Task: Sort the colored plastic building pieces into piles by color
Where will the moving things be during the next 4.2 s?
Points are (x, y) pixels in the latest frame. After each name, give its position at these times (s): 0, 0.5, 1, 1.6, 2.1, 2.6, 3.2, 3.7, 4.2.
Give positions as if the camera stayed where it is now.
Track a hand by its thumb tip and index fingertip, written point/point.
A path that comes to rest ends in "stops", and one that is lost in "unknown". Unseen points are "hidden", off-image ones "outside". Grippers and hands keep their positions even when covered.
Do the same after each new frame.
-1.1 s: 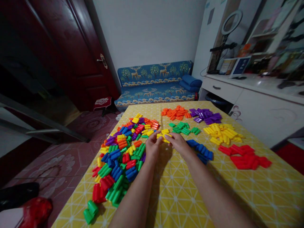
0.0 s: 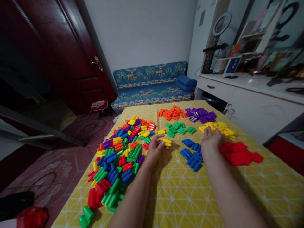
small yellow building piece: (161, 132) (161, 132) (161, 132) (161, 132) (161, 132) (166, 136) hidden hidden hidden
yellow building piece: (167, 142) (160, 138) (181, 130) hidden hidden hidden hidden hidden hidden
left hand: (167, 142)/(164, 137) (159, 138)/(157, 136) (158, 137)/(160, 139) (158, 137)/(160, 139) (155, 136)/(158, 138) (155, 136)/(158, 139) (153, 136)/(157, 138) (146, 129)/(147, 126) (147, 133)/(147, 131)
right hand: (215, 129)/(218, 127) (162, 137)/(162, 130) (178, 131)/(177, 125) (179, 150)/(180, 141) (167, 139)/(163, 133) (168, 137)/(163, 135) (164, 141)/(162, 136) (158, 146)/(155, 144) (157, 146)/(154, 146)

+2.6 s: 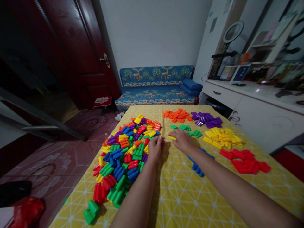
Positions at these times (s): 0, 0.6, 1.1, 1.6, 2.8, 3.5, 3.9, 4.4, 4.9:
yellow building piece: hidden hidden hidden hidden (171, 136) (172, 138) (172, 139) (213, 131) hidden
small yellow building piece: hidden hidden hidden hidden (166, 135) (165, 137) (163, 140) (161, 143) (165, 143)
left hand: (163, 136)/(165, 139) (161, 136)/(164, 138) (153, 128)/(154, 125) (153, 133)/(153, 131) (169, 134)/(169, 136) (166, 137)/(166, 139) (169, 137)/(170, 137) (154, 134)/(160, 132) (156, 133)/(163, 131)
right hand: (174, 139)/(169, 136) (171, 142)/(169, 137) (165, 147)/(161, 145) (164, 146)/(160, 146) unknown

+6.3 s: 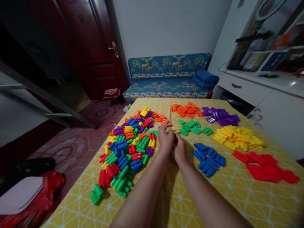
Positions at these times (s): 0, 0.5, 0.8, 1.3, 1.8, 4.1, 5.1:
purple building piece: hidden hidden hidden (164, 122) (165, 127) hidden (172, 134)
orange building piece: hidden hidden hidden hidden (170, 137) (171, 149) (171, 149)
orange building piece: hidden hidden hidden hidden (173, 132) hidden (163, 133)
left hand: (170, 130)/(172, 125) (167, 127)/(165, 115) (162, 125)/(166, 119) (164, 122)/(163, 119) (173, 127)/(173, 129) unknown
right hand: (170, 139)/(169, 135) (168, 139)/(166, 138) (168, 139)/(165, 138) (168, 139)/(165, 138) (182, 133)/(180, 129) (174, 135)/(174, 130) (180, 114)/(180, 110)

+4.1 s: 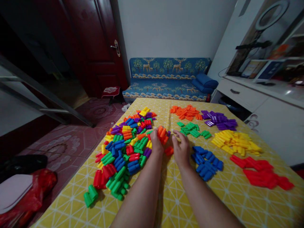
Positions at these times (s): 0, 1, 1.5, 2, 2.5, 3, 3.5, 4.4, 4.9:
purple building piece: hidden (171, 136) (170, 135) (220, 117) hidden hidden hidden hidden hidden
orange building piece: (169, 151) (169, 151) (169, 151) (169, 151) (169, 151) (172, 136) hidden hidden hidden
orange building piece: hidden (162, 135) (162, 135) (164, 136) (161, 127) (160, 122) (168, 124) hidden hidden
red-orange building piece: hidden hidden hidden hidden hidden (161, 128) (167, 134) (167, 130) (185, 117)
right hand: (173, 137)/(173, 131) (179, 116)/(179, 112) (171, 141)/(169, 137) (212, 119)/(220, 116) (170, 149)/(168, 139) (172, 140)/(173, 140) (174, 118)/(175, 119) (172, 123)/(172, 119) (182, 119)/(181, 116)

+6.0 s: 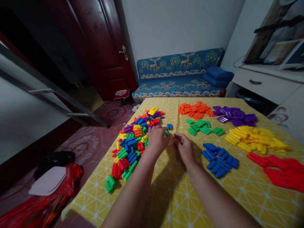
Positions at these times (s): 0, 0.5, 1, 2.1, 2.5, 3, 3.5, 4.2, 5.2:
heap of mixed-color building pieces: (135, 143) (140, 145) (145, 138) (149, 140) (148, 139) (147, 134) (144, 135) stops
left hand: (172, 133)/(171, 131) (131, 179)/(118, 153) (152, 153)/(148, 135) (150, 120)/(151, 117) (160, 134)/(158, 123) (165, 146)/(166, 131) (167, 131)/(170, 123) (163, 127)/(164, 127) (165, 128)/(165, 124)
right hand: (174, 138)/(174, 135) (172, 140)/(171, 138) (169, 138)/(170, 130) (160, 132)/(168, 124) (172, 126)/(174, 121) (175, 129)/(174, 125) (170, 134)/(168, 133) (167, 140)/(168, 143) (167, 148)/(163, 141)

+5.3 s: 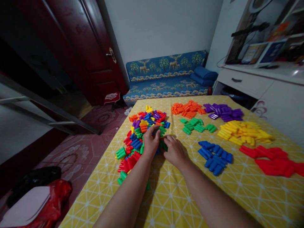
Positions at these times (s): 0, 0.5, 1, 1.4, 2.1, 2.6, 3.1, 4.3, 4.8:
green building piece: hidden (173, 135) (178, 127) hidden hidden hidden hidden hidden hidden
green building piece: (163, 146) (169, 151) (169, 151) (169, 151) (170, 148) (185, 130) hidden hidden hidden
blue building piece: hidden hidden hidden hidden hidden hidden hidden (175, 137) (171, 142)
blue building piece: hidden hidden hidden hidden hidden hidden hidden (161, 127) (168, 139)
left hand: (160, 130)/(160, 126) (163, 131)/(163, 129) (163, 133)/(166, 131) (163, 134)/(167, 132) (163, 135)/(167, 133) (163, 135)/(168, 133) (161, 131)/(157, 121) (165, 131)/(161, 121) (171, 144)/(175, 133)
right hand: (164, 148)/(160, 143) (178, 131)/(174, 132) (179, 124)/(178, 125) (191, 116)/(190, 119) (170, 151)/(166, 141) (181, 136)/(181, 127) (170, 147)/(164, 144) (177, 137)/(178, 130) (172, 140)/(171, 137)

